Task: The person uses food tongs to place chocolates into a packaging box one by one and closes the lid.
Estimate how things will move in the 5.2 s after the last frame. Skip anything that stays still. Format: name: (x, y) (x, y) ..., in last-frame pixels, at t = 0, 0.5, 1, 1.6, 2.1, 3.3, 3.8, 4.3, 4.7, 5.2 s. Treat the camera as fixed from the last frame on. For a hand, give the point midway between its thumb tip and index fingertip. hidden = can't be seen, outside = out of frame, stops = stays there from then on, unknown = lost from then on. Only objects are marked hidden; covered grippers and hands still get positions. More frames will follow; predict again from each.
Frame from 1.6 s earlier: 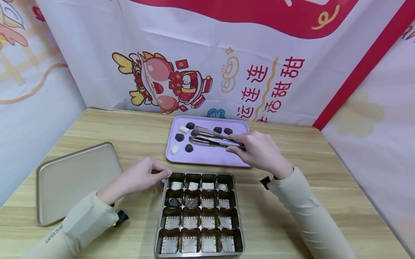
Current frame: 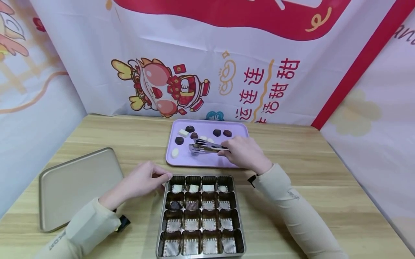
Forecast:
metal food tongs: (211, 147) (219, 142) (227, 173) (232, 183) (232, 185) (215, 142) (194, 137) (195, 136) (204, 133) (217, 137)
round dark chocolate: (194, 148) (201, 141) (205, 178) (209, 192) (208, 196) (209, 205) stops
large dark chocolate: (179, 141) (179, 141) (179, 141) (179, 141) (179, 141) (179, 141) (179, 141) (180, 138) (189, 135) (198, 138)
right hand: (220, 154) (229, 149) (239, 172) (242, 181) (240, 183) (223, 146) (203, 140) (201, 141) (213, 140) (225, 144)

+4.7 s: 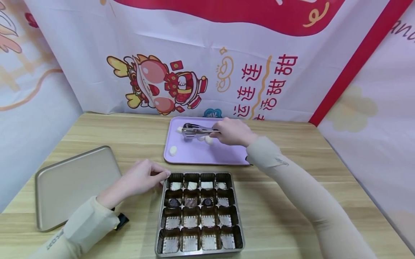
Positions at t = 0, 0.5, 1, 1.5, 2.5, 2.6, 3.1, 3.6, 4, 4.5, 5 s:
metal food tongs: (202, 131) (215, 135) (223, 136) (227, 146) (248, 176) (247, 177) (248, 179) (247, 182) (250, 178) (250, 159) (243, 147)
large dark chocolate: (187, 132) (195, 136) (202, 137) (205, 148) (222, 184) (222, 185) (224, 189) (224, 193) (224, 195) (222, 200) (222, 200)
right hand: (211, 137) (224, 141) (233, 143) (238, 152) (259, 177) (259, 179) (259, 181) (259, 183) (259, 181) (259, 162) (251, 152)

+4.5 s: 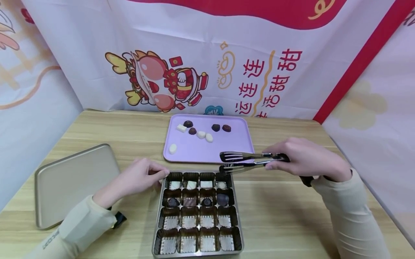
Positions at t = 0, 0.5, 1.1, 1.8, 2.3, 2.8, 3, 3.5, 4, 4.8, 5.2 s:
metal food tongs: (252, 160) (244, 146) (228, 135) (221, 139) (224, 135) (223, 131) (219, 135) (203, 168) (192, 204) (198, 194) (210, 139)
oval white chocolate: (209, 137) (209, 137) (209, 137) (209, 137) (209, 135) (205, 128) (198, 131) (174, 167) (168, 215) (170, 223) (170, 223)
right hand: (260, 163) (252, 151) (235, 143) (225, 147) (226, 139) (232, 142) (227, 144) (215, 175) (212, 202) (208, 191) (217, 144)

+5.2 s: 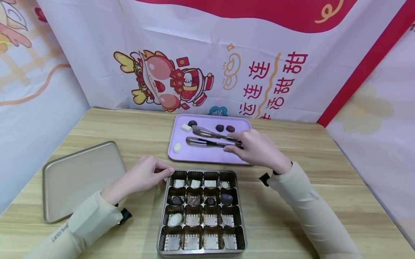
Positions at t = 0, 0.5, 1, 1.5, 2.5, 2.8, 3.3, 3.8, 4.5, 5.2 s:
metal food tongs: (215, 139) (218, 133) (219, 134) (219, 134) (218, 136) (220, 145) (222, 161) (221, 196) (215, 204) (220, 195)
rounded white chocolate: (205, 135) (205, 135) (205, 135) (206, 134) (201, 132) (200, 142) (198, 158) (195, 202) (191, 212) (196, 218)
right hand: (221, 145) (224, 142) (223, 141) (224, 142) (228, 146) (234, 155) (235, 171) (233, 192) (227, 200) (232, 190)

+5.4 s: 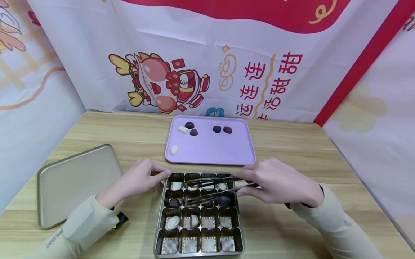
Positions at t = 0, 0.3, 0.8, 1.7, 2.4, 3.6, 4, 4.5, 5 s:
metal food tongs: (219, 189) (221, 161) (202, 126) (193, 126) (194, 128) (211, 129) (226, 133) (232, 139) (237, 163)
rectangular white chocolate: (183, 129) (183, 129) (183, 129) (183, 129) (183, 127) (193, 124) (207, 126) (211, 134) (211, 165)
right hand: (231, 186) (230, 162) (211, 132) (200, 131) (199, 133) (221, 140) (235, 145) (243, 150) (247, 165)

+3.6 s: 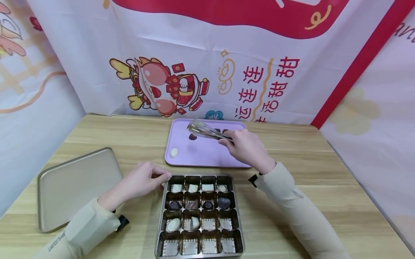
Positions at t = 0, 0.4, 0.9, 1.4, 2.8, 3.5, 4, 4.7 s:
metal food tongs: (211, 132) (225, 137) (231, 142) (236, 166) (230, 204) (232, 195) (231, 177) (207, 142)
rectangular white chocolate: (193, 128) (207, 130) (211, 137) (211, 168) (207, 213) (207, 222) stops
right hand: (220, 143) (234, 148) (241, 153) (246, 168) (248, 203) (245, 196) (240, 178) (216, 151)

